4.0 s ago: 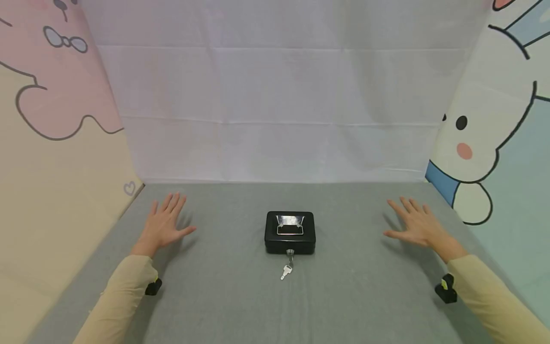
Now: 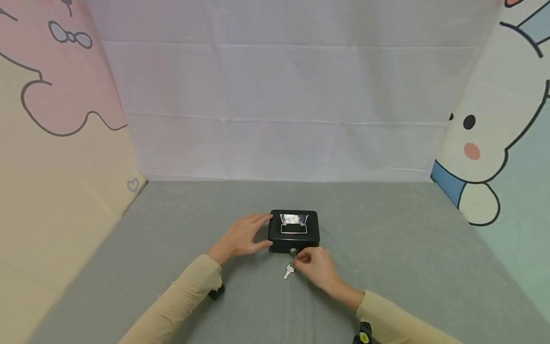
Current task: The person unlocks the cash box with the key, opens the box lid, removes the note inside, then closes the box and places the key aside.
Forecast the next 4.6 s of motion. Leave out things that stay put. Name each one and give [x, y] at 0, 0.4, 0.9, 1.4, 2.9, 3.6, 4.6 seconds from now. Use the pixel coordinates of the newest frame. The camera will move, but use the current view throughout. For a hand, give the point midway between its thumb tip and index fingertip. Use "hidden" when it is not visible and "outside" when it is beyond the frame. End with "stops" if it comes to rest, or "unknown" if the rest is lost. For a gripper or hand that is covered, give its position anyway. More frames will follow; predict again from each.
right hand: [293, 262] [293, 263] [294, 263] [293, 262] [290, 261] [290, 262] [309, 258]

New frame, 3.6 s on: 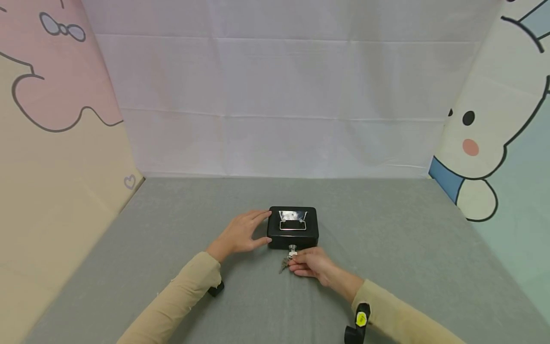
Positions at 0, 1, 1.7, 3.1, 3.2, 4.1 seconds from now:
right hand: [289, 258] [308, 255] [320, 232] [314, 231] [314, 231] [315, 217]

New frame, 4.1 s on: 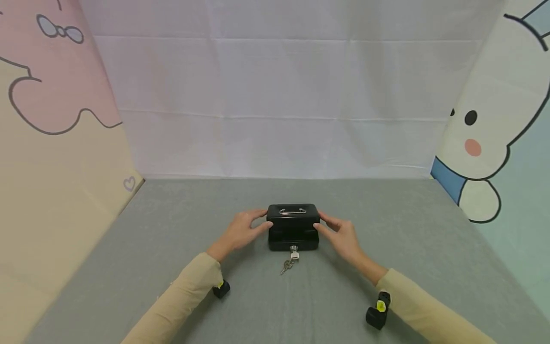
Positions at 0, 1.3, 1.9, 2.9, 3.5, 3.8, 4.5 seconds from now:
left hand: [269, 217] [269, 206] [267, 201] [266, 194] [268, 193] [266, 193] [265, 198]
right hand: [315, 219] [316, 206] [316, 201] stops

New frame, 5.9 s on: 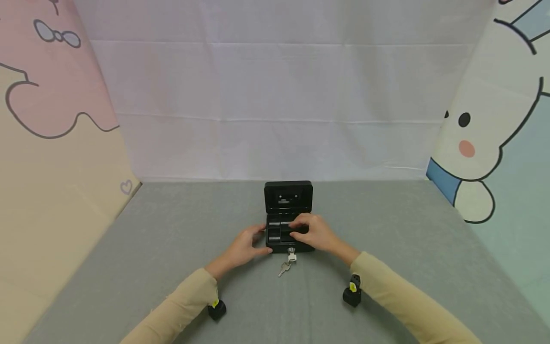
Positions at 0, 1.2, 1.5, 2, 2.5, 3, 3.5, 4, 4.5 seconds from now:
black coin tray: [288, 230] [288, 230] [289, 228] [295, 221] [320, 213] [348, 213] [358, 213] [356, 214] [355, 217]
right hand: [288, 232] [288, 231] [288, 229] [296, 222] [322, 216] [349, 217] [359, 216] [356, 217] [355, 220]

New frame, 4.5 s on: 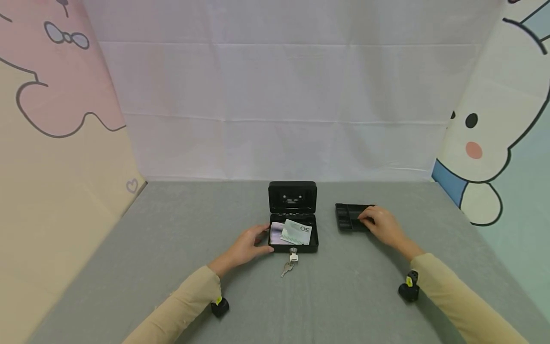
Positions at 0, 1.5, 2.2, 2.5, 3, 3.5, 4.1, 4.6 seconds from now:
right hand: [358, 221] [305, 225] [291, 230] [290, 232] [290, 232] [291, 233] [296, 225] [298, 223]

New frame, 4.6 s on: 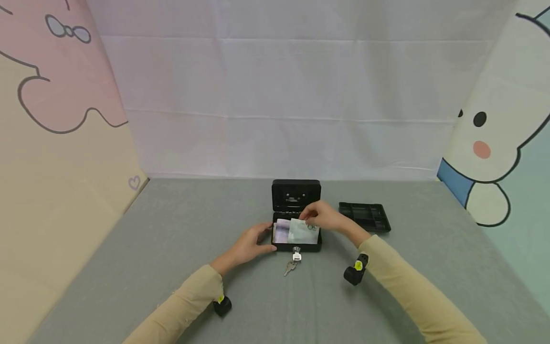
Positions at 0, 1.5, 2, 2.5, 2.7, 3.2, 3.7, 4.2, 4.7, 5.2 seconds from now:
green 50 banknote: [303, 231] [349, 230] [357, 247] [348, 250] [346, 250] [346, 252] stops
right hand: [302, 222] [349, 216] [354, 233] [344, 236] [342, 237] [340, 238] [339, 232] [316, 229] [304, 228] [301, 229]

